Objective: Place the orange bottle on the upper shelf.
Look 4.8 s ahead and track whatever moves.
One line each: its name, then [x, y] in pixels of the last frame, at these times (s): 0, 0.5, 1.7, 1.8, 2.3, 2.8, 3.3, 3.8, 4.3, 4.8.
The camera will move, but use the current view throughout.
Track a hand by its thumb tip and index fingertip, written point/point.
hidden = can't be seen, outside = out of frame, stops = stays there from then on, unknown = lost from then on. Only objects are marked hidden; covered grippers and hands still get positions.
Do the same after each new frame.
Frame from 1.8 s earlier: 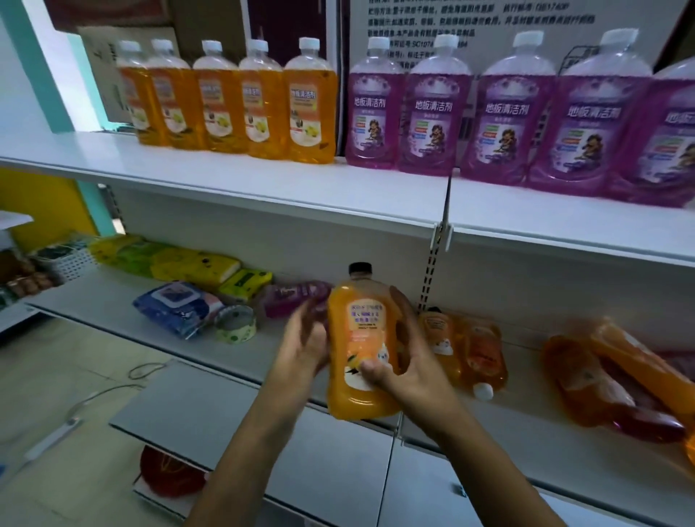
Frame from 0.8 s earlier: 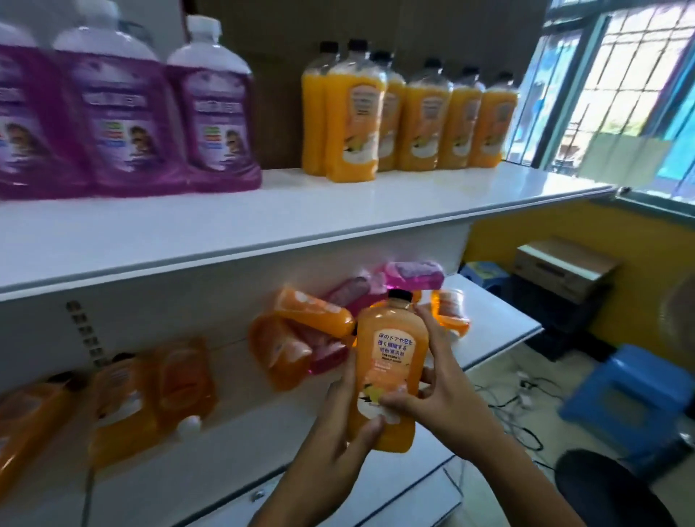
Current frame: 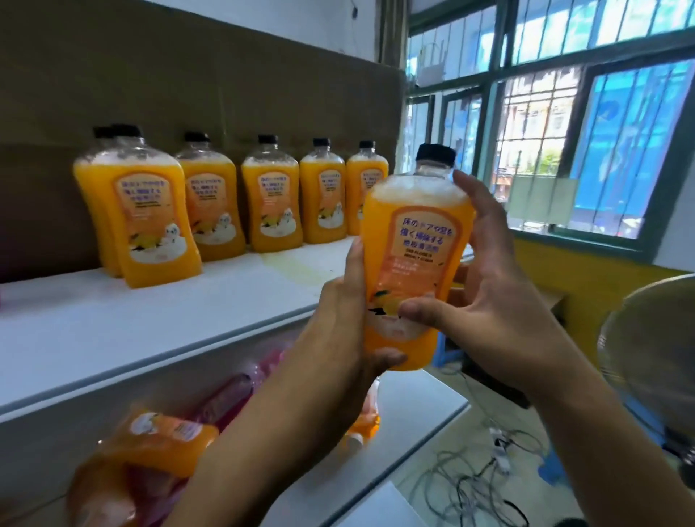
orange bottle with black cap: [413, 266] [293, 217] [233, 211] [229, 209] [223, 206] stops
right hand: [394, 303]/[452, 166] [281, 249]/[304, 139] [234, 230]/[237, 147] [232, 230]/[235, 147] [222, 225]/[239, 140] [147, 447]/[115, 376] outside outside outside outside

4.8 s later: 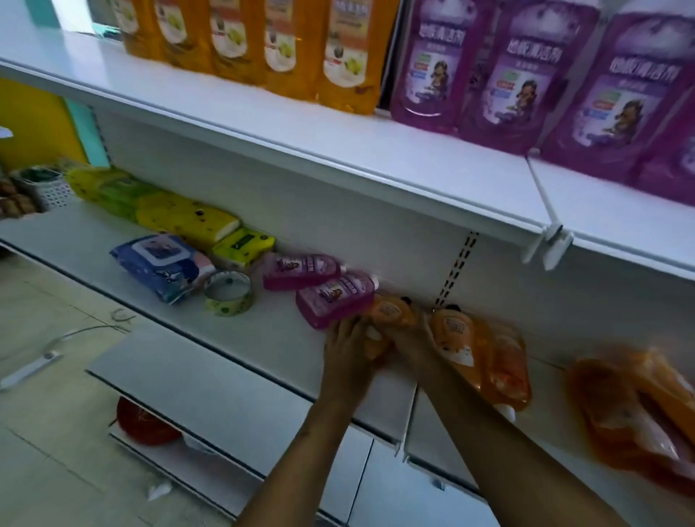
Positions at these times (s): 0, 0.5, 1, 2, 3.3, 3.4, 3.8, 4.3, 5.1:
orange bottle with black cap: [384, 324] [373, 344] [493, 390] hidden outside outside outside outside outside
left hand: [393, 349]/[372, 309] [390, 393]/[362, 346] [518, 441]/[480, 359] unknown
right hand: [372, 316]/[384, 306] [368, 343]/[383, 304] [511, 391]/[547, 334] unknown

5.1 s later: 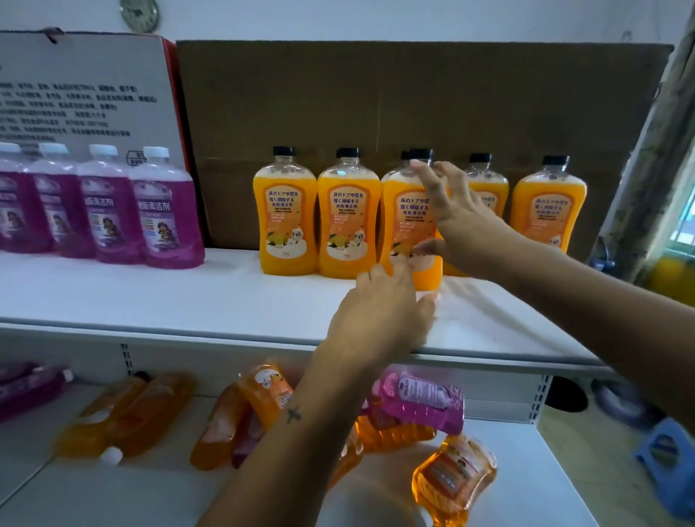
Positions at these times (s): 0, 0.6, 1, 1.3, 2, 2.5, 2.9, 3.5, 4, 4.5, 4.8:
orange bottle with white cap: [347, 454] [347, 454] [347, 454] [347, 454] [347, 454] [347, 454] [347, 454] [320, 469] [327, 509] [322, 516] [324, 500]
left hand: [433, 292]/[404, 252] [439, 298]/[417, 290] [439, 296]/[418, 297] [438, 293]/[417, 292] [450, 429]/[455, 391] outside/[338, 508] outside/[281, 483] [321, 505]/[291, 441] outside/[309, 477] [307, 497]/[300, 475] [310, 518]/[293, 473]
right hand: [414, 246]/[412, 160] [415, 244]/[412, 161] [418, 254]/[426, 178] [415, 281]/[417, 202] [590, 429]/[559, 382] outside/[429, 495] [349, 522]/[347, 442] [346, 470]/[320, 418] [345, 522]/[330, 462] outside/[336, 482] outside/[340, 456]

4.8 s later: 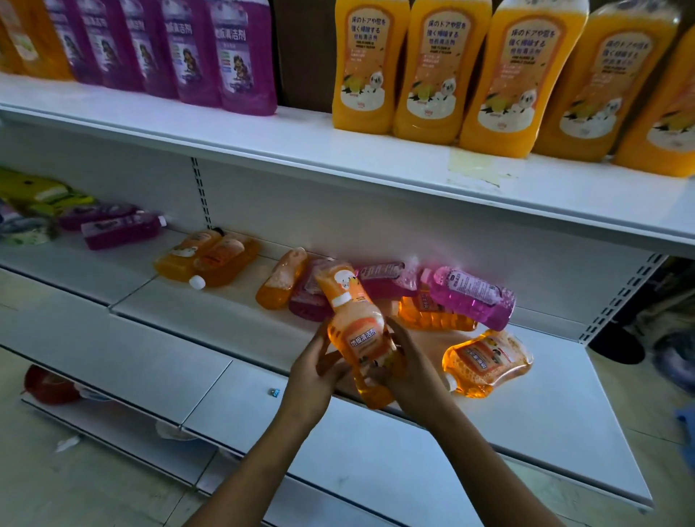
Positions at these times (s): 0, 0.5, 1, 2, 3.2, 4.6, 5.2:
orange bottle with white cap: [364, 346] [347, 337] [214, 316] outside outside outside outside
left hand: [351, 353]/[340, 318] [362, 365]/[332, 303] [274, 344]/[225, 292] outside outside outside outside
right hand: [367, 371]/[383, 316] [356, 343]/[375, 290] [252, 326]/[269, 249] outside outside outside outside

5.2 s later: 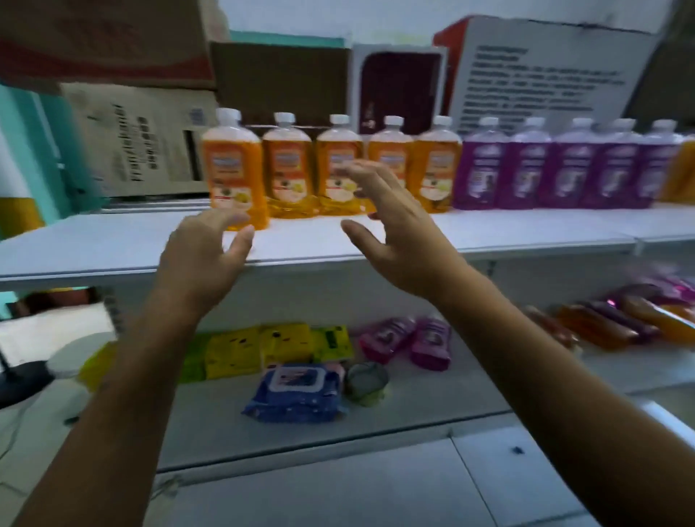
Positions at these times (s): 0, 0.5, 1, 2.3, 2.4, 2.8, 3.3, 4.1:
orange bottle with black cap: [513, 337] [513, 337] [513, 337] [522, 332] [523, 332] [621, 330] outside outside
left hand: [249, 228]/[247, 221] [504, 358]/[498, 342] [581, 355]/[571, 342] unknown
right hand: [345, 222]/[339, 169] [572, 354]/[567, 330] [668, 380]/[658, 361] unknown

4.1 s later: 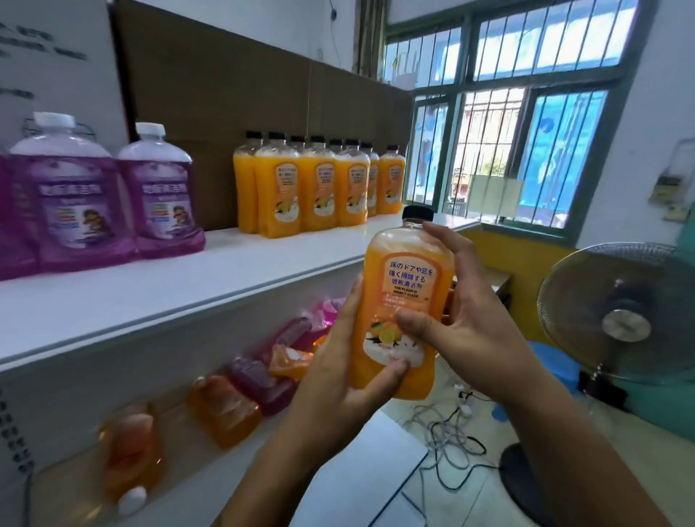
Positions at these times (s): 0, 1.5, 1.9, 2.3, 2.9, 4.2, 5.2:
orange bottle with black cap: [402, 310] [420, 193] [406, 189] [386, 186] [416, 187] hidden hidden
left hand: [413, 359]/[363, 271] [421, 220]/[395, 179] [409, 226]/[387, 203] [409, 221]/[391, 207] [428, 238]/[418, 222] [116, 504]/[100, 474] [160, 465]/[122, 428]
right hand: [397, 316]/[424, 226] [420, 200]/[426, 152] [404, 196]/[411, 152] [387, 191]/[390, 151] [415, 203]/[417, 167] [181, 464]/[150, 421] [159, 436]/[142, 431]

